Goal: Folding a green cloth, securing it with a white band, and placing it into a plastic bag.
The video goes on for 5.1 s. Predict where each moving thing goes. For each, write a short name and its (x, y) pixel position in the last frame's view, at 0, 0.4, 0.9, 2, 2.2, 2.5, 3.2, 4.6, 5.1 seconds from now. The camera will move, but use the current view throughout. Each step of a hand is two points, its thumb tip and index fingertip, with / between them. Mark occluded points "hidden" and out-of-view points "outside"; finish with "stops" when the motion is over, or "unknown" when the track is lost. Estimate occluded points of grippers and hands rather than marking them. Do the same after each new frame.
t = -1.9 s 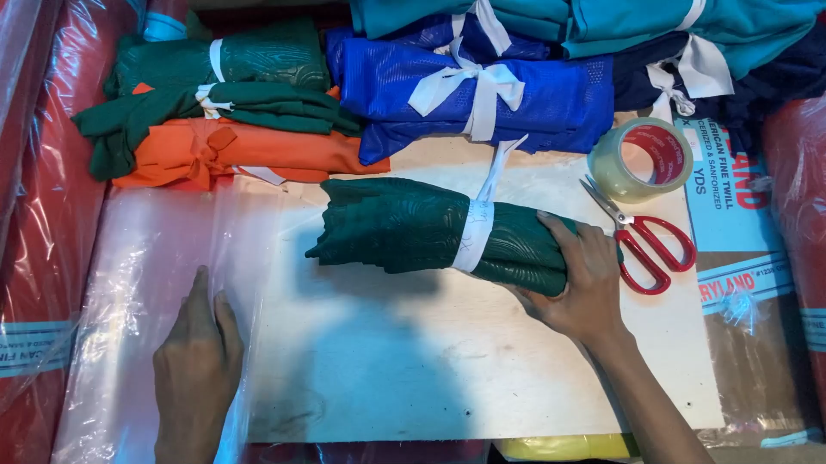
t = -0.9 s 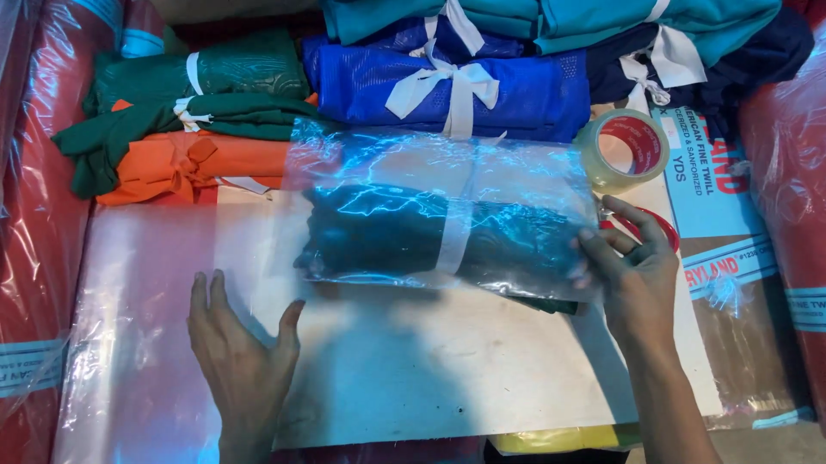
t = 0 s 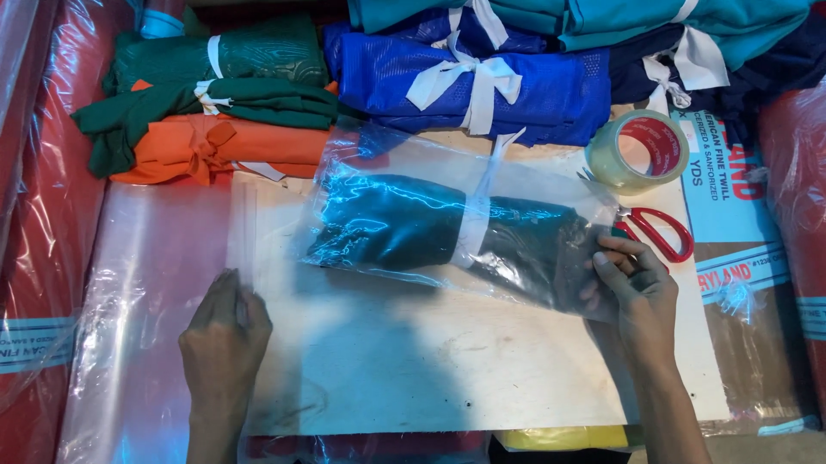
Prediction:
dark green cloth bundle with white band: (462, 231) (462, 231) (462, 231) (670, 182) (524, 185) (447, 257) (446, 253) (446, 247) (451, 245)
clear plastic bag: (458, 222) (448, 255) (407, 275) (414, 284) stops
left hand: (243, 292)/(235, 273) (260, 281)/(229, 258) (414, 346)/(448, 302) (474, 351)/(471, 287) (489, 396)/(476, 290) (433, 362)/(433, 343) (404, 295)/(405, 221) (372, 278)/(397, 228) (460, 243)/(439, 177)
right hand: (598, 259)/(599, 239) (570, 303)/(571, 292) (583, 257)/(592, 216) (686, 257)/(812, 212) (583, 269)/(637, 189) (486, 302)/(485, 207) (499, 306)/(525, 223) (522, 288)/(523, 230) (492, 248)/(500, 194)

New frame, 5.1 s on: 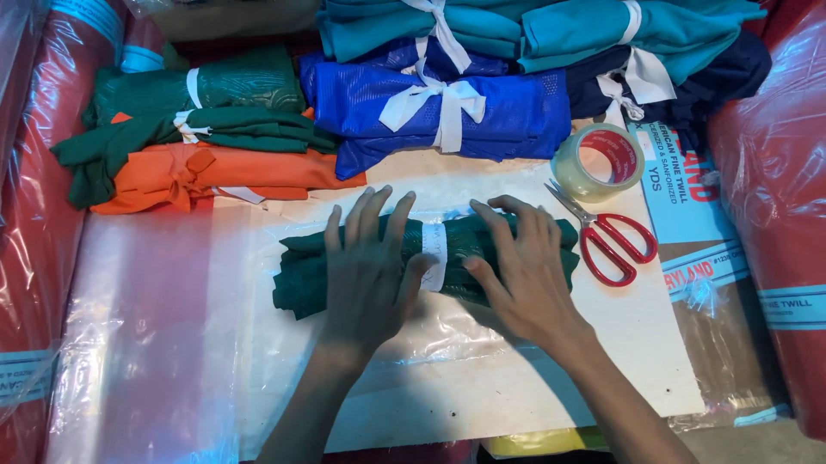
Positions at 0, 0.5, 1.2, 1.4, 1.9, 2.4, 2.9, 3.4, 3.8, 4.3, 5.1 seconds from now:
left hand: (435, 258)/(413, 197) (442, 249)/(420, 231) (403, 246)/(391, 210) (402, 244)/(389, 241) (435, 225)/(416, 249) (445, 313)/(444, 250) (394, 295)/(423, 240) (390, 293)/(397, 249) (386, 293)/(418, 259) (388, 306)/(400, 256) (339, 290)/(302, 275)
right hand: (466, 261)/(473, 210) (467, 251)/(467, 226) (466, 283)/(474, 220) (466, 288)/(468, 245) (458, 234)/(470, 247) (481, 306)/(481, 257) (484, 293)/(478, 237) (498, 285)/(480, 246) (461, 303)/(454, 271) (430, 310)/(436, 277) (394, 298)/(385, 251)

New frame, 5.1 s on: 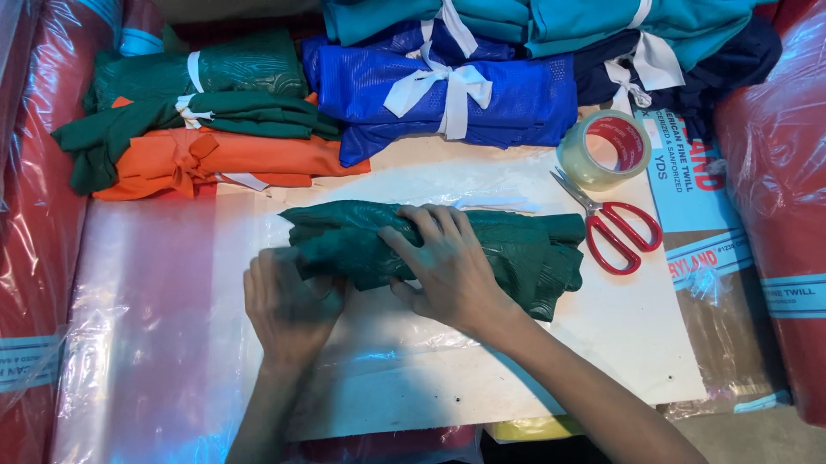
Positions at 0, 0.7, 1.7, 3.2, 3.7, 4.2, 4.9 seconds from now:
dark green cloth bundle with white band: (432, 251) (432, 252) (430, 259) (438, 248) (440, 248) (433, 248) (471, 179)
left hand: (342, 274)/(305, 259) (316, 265)/(332, 253) (319, 249)/(331, 244) (462, 299)/(480, 217) (461, 304)/(470, 222) (399, 290)/(426, 204) (428, 220)/(382, 144)
right hand: (397, 283)/(387, 236) (371, 280)/(389, 212) (349, 217)/(354, 216) (492, 307)/(492, 232) (496, 293)/(489, 224) (466, 301)/(476, 230) (516, 211)/(558, 135)

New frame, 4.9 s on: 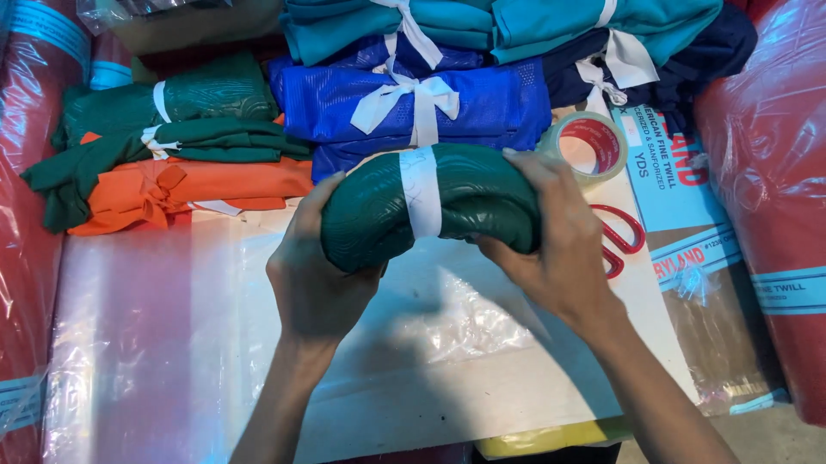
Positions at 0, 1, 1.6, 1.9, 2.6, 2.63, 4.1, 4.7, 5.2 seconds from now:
dark green cloth bundle with white band: (429, 202) (466, 231) (623, 216) (658, 232) (628, 275) (615, 278) (516, 261) (504, 269) (510, 269)
clear plastic bag: (385, 296) (385, 296) (376, 300) (379, 296) (374, 282) (372, 283) (352, 306) (354, 311) (356, 313)
left hand: (393, 244)/(334, 174) (424, 288)/(384, 216) (439, 306)/(449, 278) (503, 305)/(486, 263) (422, 298)/(424, 258) (423, 303)/(424, 261) (435, 254)/(438, 206) (484, 310)/(480, 195) (482, 328)/(497, 189)
right hand: (477, 233)/(511, 155) (455, 293)/(535, 184) (585, 241)/(651, 158) (599, 234)/(639, 178) (650, 254)/(670, 206) (650, 252)/(671, 203) (529, 306)/(554, 202) (522, 356)/(539, 195) (539, 312)/(527, 200)

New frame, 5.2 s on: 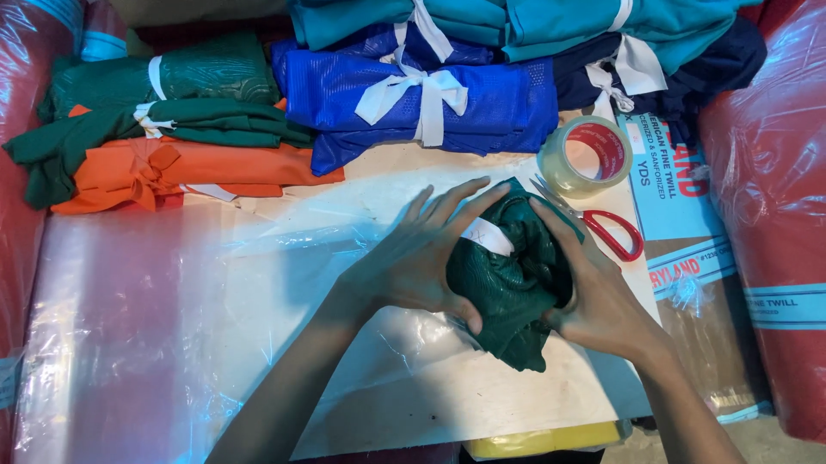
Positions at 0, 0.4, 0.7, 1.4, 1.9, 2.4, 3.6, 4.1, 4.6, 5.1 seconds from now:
dark green cloth bundle with white band: (514, 271) (520, 275) (510, 272) (526, 250) (573, 240) (558, 246) (521, 254) (543, 251) (519, 255) (514, 257)
clear plastic bag: (355, 309) (357, 312) (354, 313) (344, 294) (336, 286) (349, 273) (351, 283) (360, 286) (352, 287) (342, 290)
left hand: (485, 330)/(506, 188) (513, 317)/(538, 198) (522, 308)/(529, 184) (470, 313)/(449, 255) (442, 291)/(464, 261) (468, 290)/(491, 287) (486, 309)/(439, 199) (514, 318)/(485, 194) (493, 323)/(482, 190) (478, 327)/(457, 186)
right hand: (539, 315)/(534, 201) (527, 350)/(533, 199) (473, 326)/(531, 191) (516, 295)/(582, 187) (554, 306)/(673, 179) (531, 309)/(597, 217) (516, 304)/(552, 214) (509, 303)/(581, 218) (505, 303)/(530, 228) (505, 309)/(537, 241)

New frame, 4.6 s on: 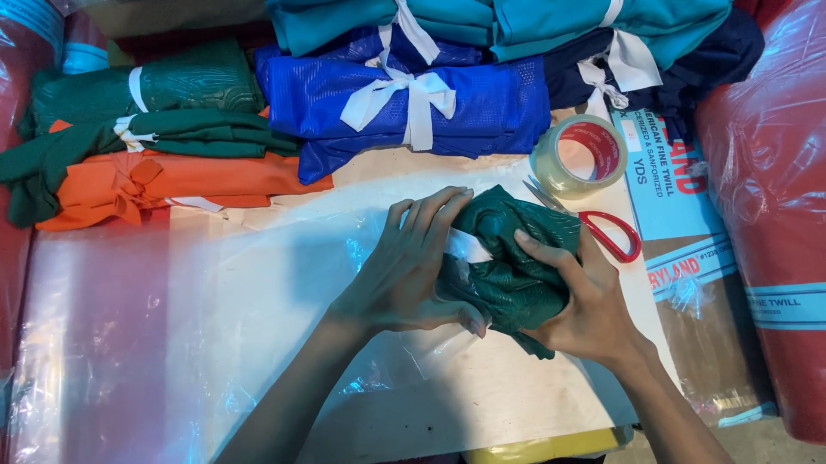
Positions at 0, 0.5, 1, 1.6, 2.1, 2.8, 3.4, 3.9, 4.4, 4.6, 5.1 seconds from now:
dark green cloth bundle with white band: (510, 264) (507, 265) (508, 252) (484, 253) (480, 259) (482, 265) (478, 277) (486, 275) (468, 282) stops
clear plastic bag: (342, 299) (332, 301) (311, 285) (304, 278) (296, 273) (312, 282) (318, 279) (318, 274) (306, 285) stops
left hand: (484, 337)/(471, 198) (470, 340)/(445, 194) (435, 211)/(438, 178) (437, 199)/(432, 173) (436, 185)/(425, 174) (454, 329)/(459, 201) (485, 310)/(435, 199) (510, 336)/(487, 217) (321, 407)/(349, 415) (385, 390)/(377, 386) (398, 205)/(376, 209)
right hand: (499, 312)/(521, 236) (500, 317)/(529, 249) (494, 303)/(530, 260) (493, 317)/(481, 281) (500, 317)/(475, 298) (485, 305)/(485, 253) (483, 328)/(499, 221) (484, 325)/(491, 271) (479, 314)/(496, 269) (485, 310)/(495, 270) (489, 321)/(494, 277)

